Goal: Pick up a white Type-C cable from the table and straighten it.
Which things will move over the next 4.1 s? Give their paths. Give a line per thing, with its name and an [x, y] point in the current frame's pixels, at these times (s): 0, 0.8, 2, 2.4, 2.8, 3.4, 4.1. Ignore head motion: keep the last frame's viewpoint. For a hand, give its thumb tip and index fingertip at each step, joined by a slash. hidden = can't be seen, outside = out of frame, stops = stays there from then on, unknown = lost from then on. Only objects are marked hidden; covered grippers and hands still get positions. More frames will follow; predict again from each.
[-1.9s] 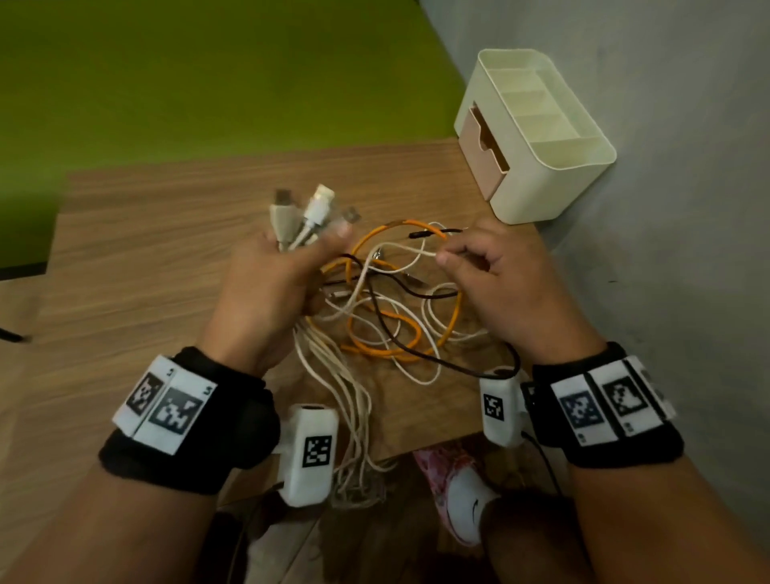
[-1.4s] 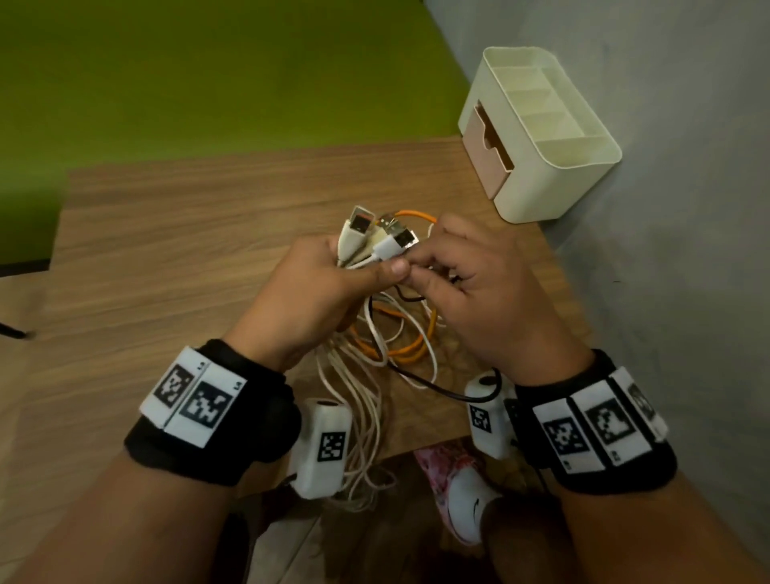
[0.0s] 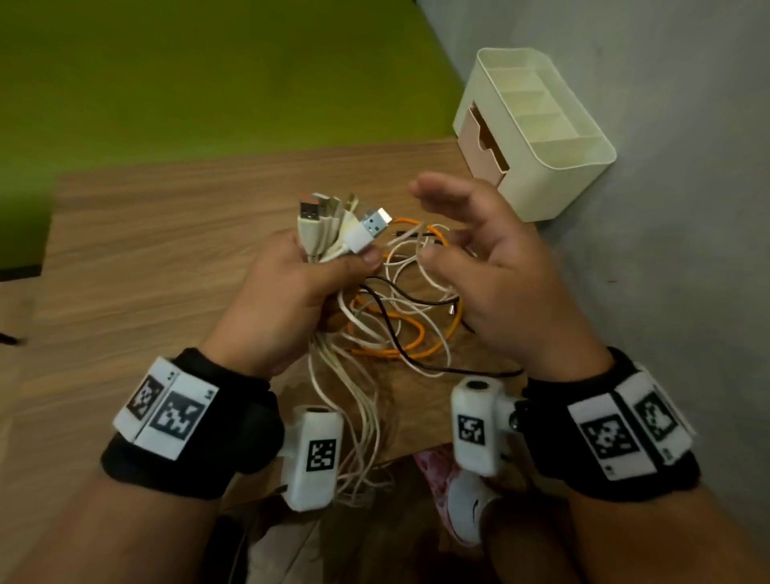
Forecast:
bundle of white USB cables: [325, 337] [355, 366] [288, 329] [298, 339] [303, 327] [335, 361] [330, 369]
left hand: [373, 259]/[367, 262] [388, 263]/[393, 252] [322, 227]/[313, 228] [329, 222]/[329, 215] [325, 214]/[314, 218] [384, 263]/[382, 267] [372, 273]/[374, 284]
right hand: [419, 249]/[412, 184] [420, 267]/[410, 266] [426, 243]/[429, 257] [417, 257]/[409, 257] [410, 252]/[416, 268] [405, 262]/[396, 262] [406, 264]/[388, 264]

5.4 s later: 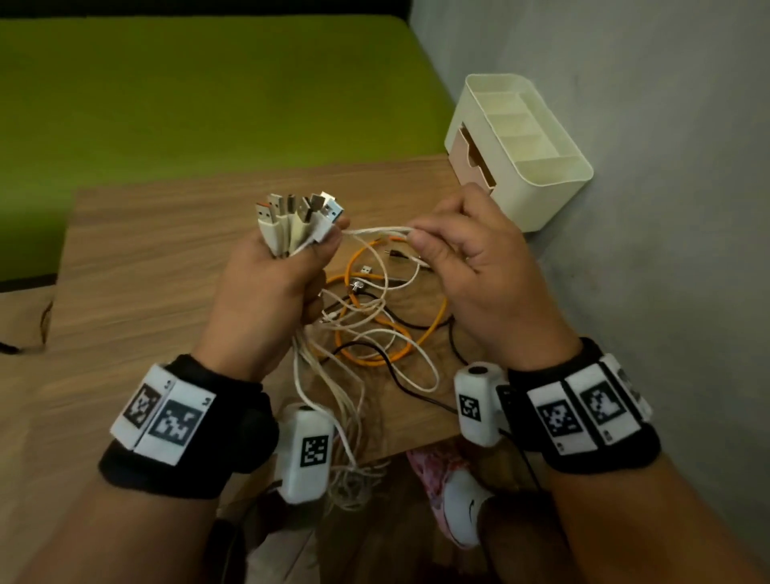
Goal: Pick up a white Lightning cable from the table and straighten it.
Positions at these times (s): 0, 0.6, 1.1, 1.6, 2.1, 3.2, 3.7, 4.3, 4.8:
bundle of white USB cables: [307, 337] [350, 478] outside outside outside [413, 442] [398, 424] [298, 429] [287, 438]
white charging cable: [436, 322] [436, 322] [436, 322] [436, 322] [436, 322] [436, 322] [436, 322] [401, 316] [362, 334]
left hand: [335, 234]/[346, 227] [464, 333]/[427, 350] [475, 409]/[472, 429] unknown
right hand: [415, 229]/[406, 224] [492, 356]/[492, 365] [646, 543]/[640, 566] outside outside/[546, 537] [391, 308]/[397, 318] [412, 319]/[408, 292] [407, 322]/[416, 336] [361, 332]/[359, 330]

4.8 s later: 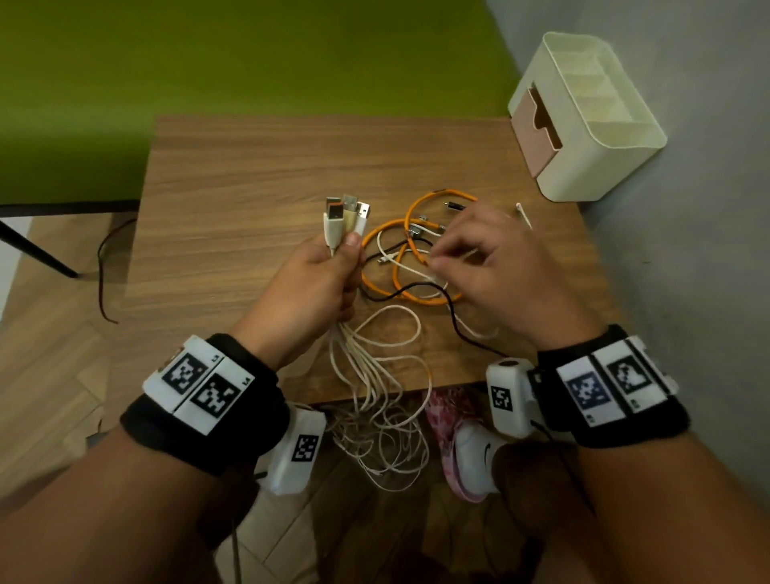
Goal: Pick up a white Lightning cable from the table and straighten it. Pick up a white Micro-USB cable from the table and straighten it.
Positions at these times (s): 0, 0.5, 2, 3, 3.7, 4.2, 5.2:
bundle of white USB cables: [353, 347] [356, 345] [368, 342] [374, 345] [374, 338] [382, 335] [409, 319]
orange cable: [409, 244] [409, 244] [409, 244] [436, 235] [451, 251] [464, 248] [462, 233]
white charging cable: [427, 265] [442, 276] [460, 265] [427, 288] [502, 257] [500, 269] [504, 318]
left hand: [355, 232]/[359, 260] [363, 237]/[364, 262] [383, 229]/[380, 260] [392, 227]/[388, 258] [392, 220]/[390, 252] [401, 217]/[400, 245] [412, 199]/[427, 228]
right hand: [427, 261]/[428, 257] [441, 245]/[432, 273] [466, 225]/[467, 236] [415, 291]/[426, 288] [497, 243]/[492, 263] [517, 207]/[507, 208] [443, 232]/[454, 210]

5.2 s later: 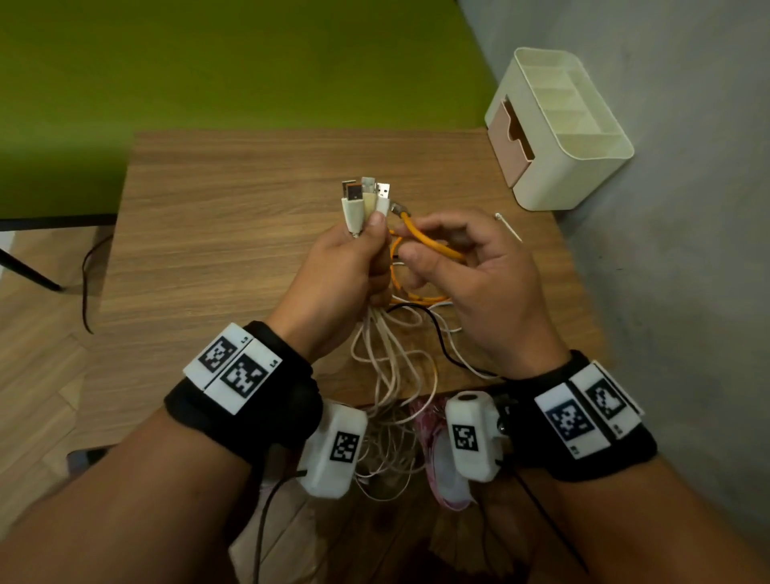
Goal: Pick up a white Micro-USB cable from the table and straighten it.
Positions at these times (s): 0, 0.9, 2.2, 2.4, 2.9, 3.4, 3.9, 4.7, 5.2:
bundle of white USB cables: [379, 331] [393, 317] [365, 349] [378, 350] [365, 324] [378, 340] [365, 344] [375, 349] [352, 325]
orange cable: [427, 247] [406, 258] [435, 267] [451, 273] [430, 238] [429, 262] [420, 260] [419, 306] [409, 246]
left hand: [380, 214]/[396, 241] [369, 181]/[391, 227] [413, 245]/[405, 265] [434, 248]/[437, 260] [394, 205]/[388, 233] [431, 238]/[437, 233] [413, 246]/[401, 260] [427, 252]/[419, 269] [376, 213]/[380, 229]
right hand: [407, 246]/[417, 225] [405, 281]/[408, 290] [455, 256]/[454, 263] [438, 265]/[435, 265] [489, 220]/[487, 232] [441, 250]/[445, 259] [453, 242]/[455, 263] [442, 243]/[433, 257] [475, 218]/[467, 224]

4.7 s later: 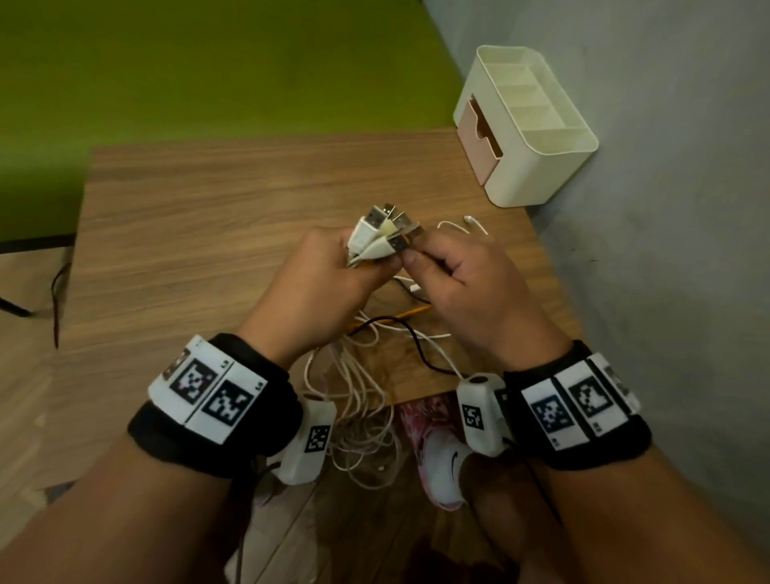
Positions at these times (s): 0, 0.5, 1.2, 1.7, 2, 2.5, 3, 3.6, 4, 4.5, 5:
bundle of white USB cables: [346, 361] [323, 337] [324, 343] [346, 350] [345, 331] [337, 337] [318, 342] [320, 327] [334, 344] [322, 326] [327, 348]
orange cable: [391, 313] [377, 252] [383, 252] [385, 287] [384, 246] [378, 253] [369, 257] [365, 246] [379, 259] [370, 248] [380, 257]
left hand: [395, 258]/[385, 276] [340, 221]/[346, 237] [362, 243]/[353, 257] [400, 248]/[405, 250] [372, 210]/[362, 222] [363, 221]/[365, 225] [358, 233]/[352, 241] [343, 210]/[340, 215] [370, 230]/[364, 242] [337, 201]/[335, 220] [369, 202]/[372, 196]
right hand: [410, 248]/[402, 262] [440, 221]/[433, 228] [434, 219]/[427, 229] [400, 248]/[395, 249] [412, 229]/[416, 233] [412, 232]/[409, 224] [438, 207]/[429, 206] [425, 231]/[419, 241] [418, 226]/[412, 220] [412, 233]/[410, 206] [425, 222]/[416, 199]

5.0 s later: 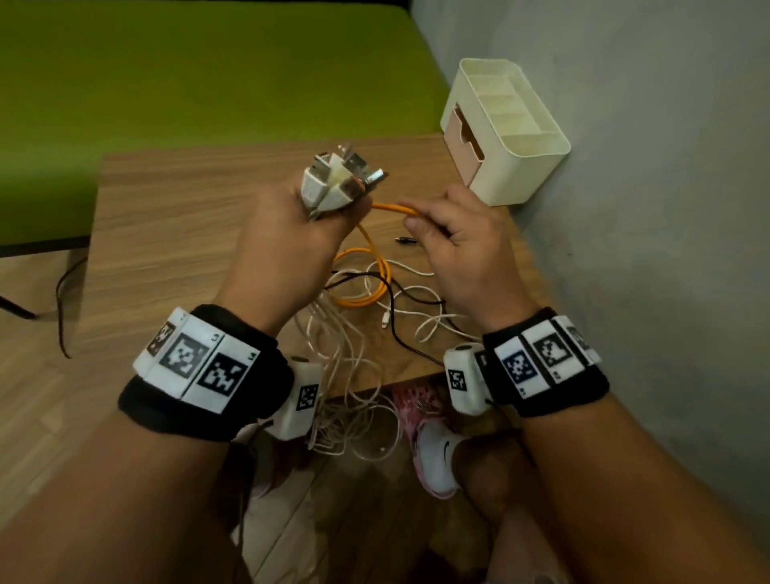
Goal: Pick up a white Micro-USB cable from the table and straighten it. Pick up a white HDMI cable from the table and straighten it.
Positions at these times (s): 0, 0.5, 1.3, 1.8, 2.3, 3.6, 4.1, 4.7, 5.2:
bundle of white USB cables: [325, 325] [334, 342] [322, 346] [312, 357] [318, 360] [344, 323] [359, 314] [381, 300] [388, 288]
orange cable: [371, 247] [393, 320] [367, 469] [408, 434] [400, 401] [394, 340] [401, 337] [409, 334] [413, 326]
black cable: [391, 295] [391, 295] [391, 295] [391, 295] [391, 295] [406, 279] [423, 276] [425, 251] [415, 266]
white charging cable: [423, 307] [423, 307] [423, 307] [423, 307] [453, 299] [430, 256] stops
left hand: [360, 197]/[363, 192] [364, 167]/[351, 198] [312, 183]/[289, 239] [300, 207]/[283, 251] [308, 203]/[289, 244] [355, 213]/[362, 234] [351, 198]/[356, 221] [370, 186]/[373, 212] [377, 175]/[379, 210]
right hand: [410, 216]/[403, 196] [449, 323]/[444, 321] [330, 357]/[342, 349] [356, 395]/[351, 321] [415, 359]/[418, 322] [440, 253]/[438, 242] [471, 243]/[470, 255] [403, 211]/[406, 210] [386, 235]/[388, 224]

